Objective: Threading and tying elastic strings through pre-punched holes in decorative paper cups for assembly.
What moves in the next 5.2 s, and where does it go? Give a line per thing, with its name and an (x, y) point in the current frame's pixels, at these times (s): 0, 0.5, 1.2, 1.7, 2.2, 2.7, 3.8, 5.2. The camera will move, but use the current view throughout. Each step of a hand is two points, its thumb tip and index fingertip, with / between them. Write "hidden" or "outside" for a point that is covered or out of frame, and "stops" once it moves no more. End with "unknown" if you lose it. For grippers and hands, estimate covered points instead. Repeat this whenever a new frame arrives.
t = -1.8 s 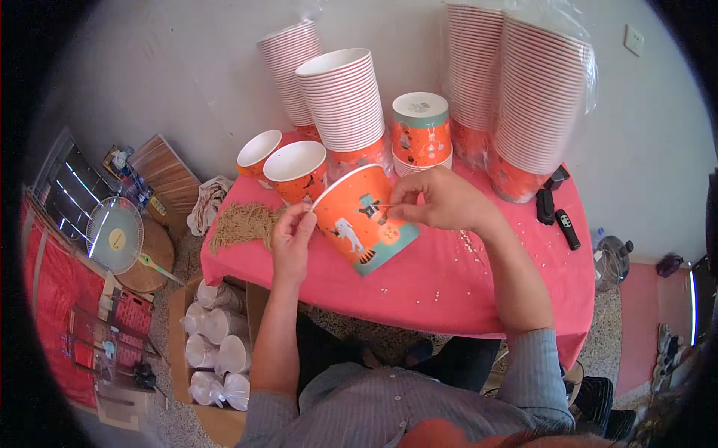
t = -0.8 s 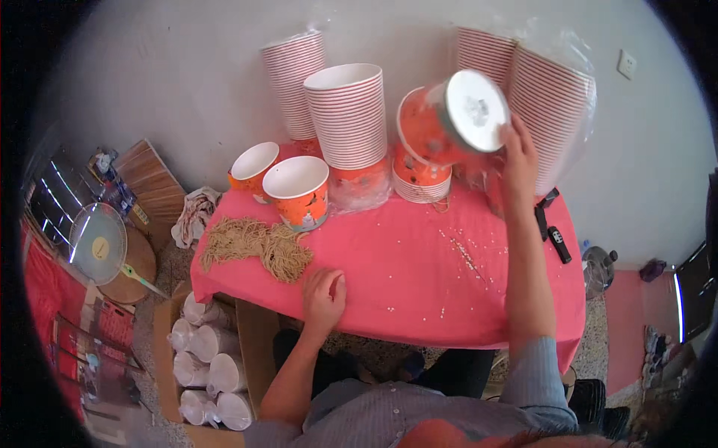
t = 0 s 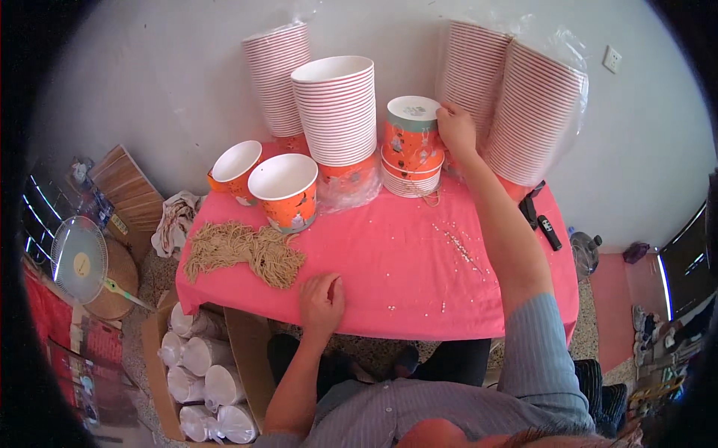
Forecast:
orange printed paper cup: (285, 193) (285, 193) (285, 193) (285, 193) (285, 193) (285, 193) (348, 236) (367, 240)
tan elastic string: hidden hidden hidden hidden hidden (342, 254) (368, 232) (354, 246)
left hand: (340, 283)/(338, 277) (341, 282)/(339, 276) (340, 283)/(337, 278) (279, 268)/(276, 263) (275, 261)/(275, 257) (333, 263)/(333, 259) (343, 274)/(340, 270) (353, 255)/(348, 252)
right hand: (443, 109)/(442, 103) (443, 117)/(444, 110) (426, 164)/(435, 166) (412, 198)/(412, 189) (400, 217)/(400, 208) (358, 260)/(352, 247) (386, 207)/(384, 199) (379, 248)/(375, 240)

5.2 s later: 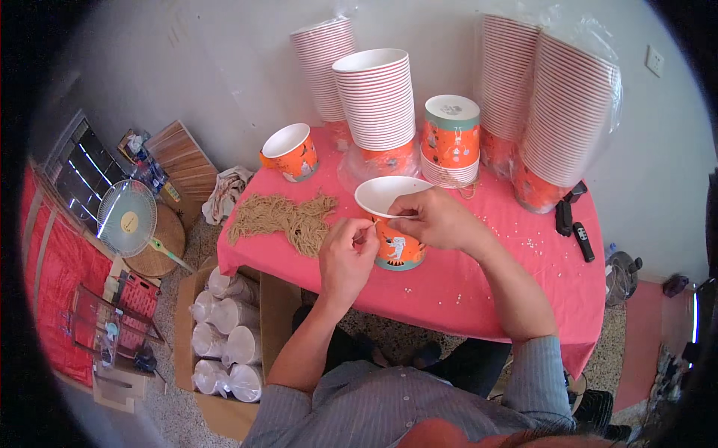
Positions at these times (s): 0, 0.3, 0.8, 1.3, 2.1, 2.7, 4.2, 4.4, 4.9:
orange printed paper cup: (394, 222) (393, 223) (396, 222) (413, 213) (418, 222) (417, 222) (421, 228) stops
tan elastic string: (375, 223) (374, 225) (374, 227) (375, 230) (382, 239) (391, 236) (389, 241) (392, 241) (401, 209)
left hand: (373, 231)/(369, 228) (374, 232)/(369, 228) (373, 236)/(368, 233) (373, 238)/(369, 234) (376, 244)/(379, 243) (386, 243)/(385, 240) (388, 248)/(386, 243) (391, 250)/(388, 243) (372, 251)/(370, 241)
right hand: (397, 226)/(395, 220) (395, 229)/(394, 222) (391, 233)/(391, 228) (389, 236)/(378, 223) (399, 253)/(390, 234) (413, 243)/(398, 228) (403, 245)/(397, 242) (404, 243)/(400, 239) (428, 188)/(430, 183)

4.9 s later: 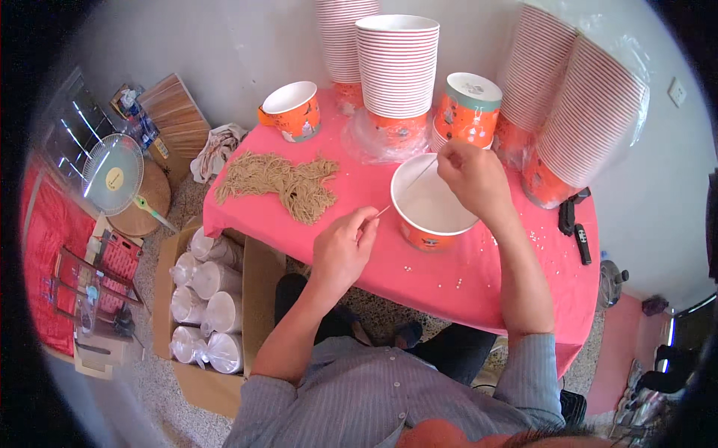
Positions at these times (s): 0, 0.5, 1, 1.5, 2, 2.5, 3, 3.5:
orange printed paper cup: (433, 202) (433, 202) (449, 196) (420, 179) (434, 190) stops
tan elastic string: (413, 181) (398, 198) (398, 215) (390, 193) (393, 187) (404, 182) (429, 189) (432, 179)
left hand: (376, 223)/(374, 212) (397, 202)/(394, 188) (376, 198)/(380, 201) (386, 184)/(390, 189) (377, 189)/(384, 193) (382, 168)/(380, 166) (413, 177)/(412, 179) (418, 184)/(419, 186)
right hand: (444, 164)/(446, 159) (411, 194)/(411, 185) (414, 229)/(414, 221) (411, 205)/(408, 200) (412, 178)/(407, 182) (418, 189)/(414, 185) (451, 202)/(446, 189) (437, 182)/(434, 176)

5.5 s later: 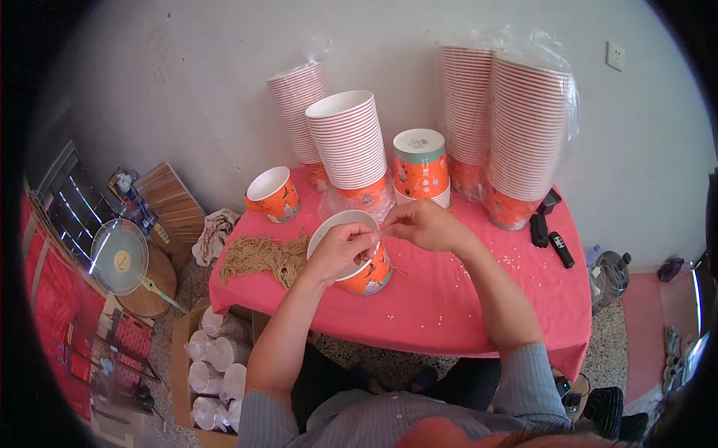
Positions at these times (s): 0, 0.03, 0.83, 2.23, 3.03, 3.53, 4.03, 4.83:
tan elastic string: (381, 233) (381, 233) (384, 258) (390, 288) (385, 287) (379, 286) (379, 281) (369, 286)
left hand: (378, 236)/(378, 244) (378, 237)/(378, 244) (377, 255)/(380, 257) (381, 288)/(385, 285) (366, 287)/(366, 286) (358, 277)/(363, 282) (358, 280)/(366, 281) (350, 277)/(358, 283)
right hand: (391, 233)/(388, 228) (392, 232)/(389, 227) (396, 258)/(390, 254) (389, 280)/(390, 273) (379, 275)/(375, 270) (373, 274)/(361, 266) (371, 271)/(364, 266) (369, 279)/(364, 276)

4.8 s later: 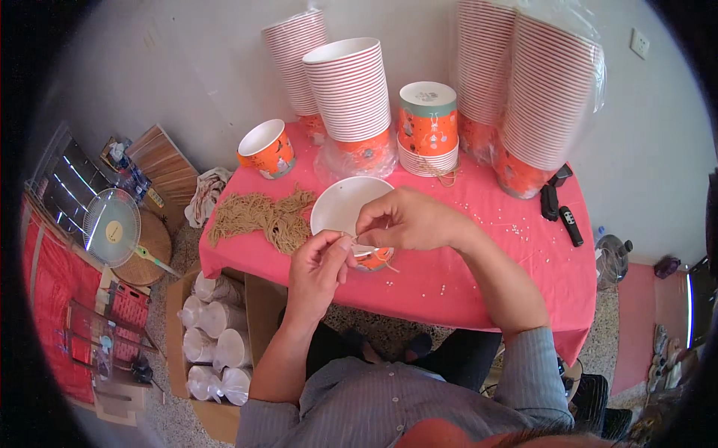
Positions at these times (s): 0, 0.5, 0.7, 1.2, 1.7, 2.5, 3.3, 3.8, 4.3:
tan elastic string: (368, 250) (364, 239) (362, 239) (363, 242) (370, 248) (356, 235) (357, 232) stops
left hand: (347, 239)/(356, 246) (348, 247)/(355, 256) (351, 248)/(356, 259) (357, 247)/(360, 251) (364, 247)/(365, 245) (344, 237)/(358, 251) (345, 237)/(358, 239) (341, 236)/(356, 227) (338, 235)/(353, 233)
right hand: (369, 242)/(363, 238) (376, 233)/(367, 229) (373, 231)/(365, 226) (371, 233)/(362, 229) (372, 235)/(365, 231) (370, 234)/(359, 225) (375, 231)/(365, 226) (376, 234)/(367, 229) (375, 235)/(348, 221)

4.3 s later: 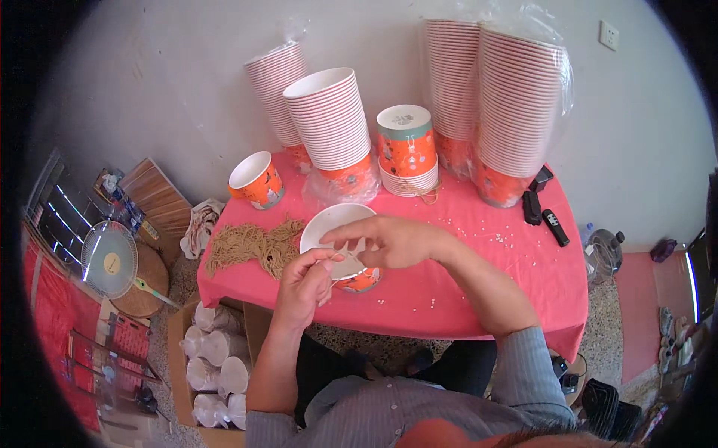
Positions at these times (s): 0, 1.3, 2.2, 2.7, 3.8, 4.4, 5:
orange printed paper cup: (342, 245) (344, 244) (338, 243) (342, 245) (365, 244) stops
tan elastic string: (347, 254) (381, 230) (416, 213) (426, 194) (343, 226) (344, 250) (350, 243)
left hand: (327, 260)/(341, 257) (356, 273)/(355, 269) (358, 274)/(357, 265) (305, 269)/(309, 249) (339, 259)/(328, 239) (346, 257)/(341, 245) (334, 254)/(340, 259)
right hand: (362, 257)/(336, 246) (422, 168)/(417, 182) (528, 149)/(485, 117) (504, 119)/(490, 110) (355, 237)/(355, 230) (360, 255)/(354, 249) (373, 237)/(367, 227)

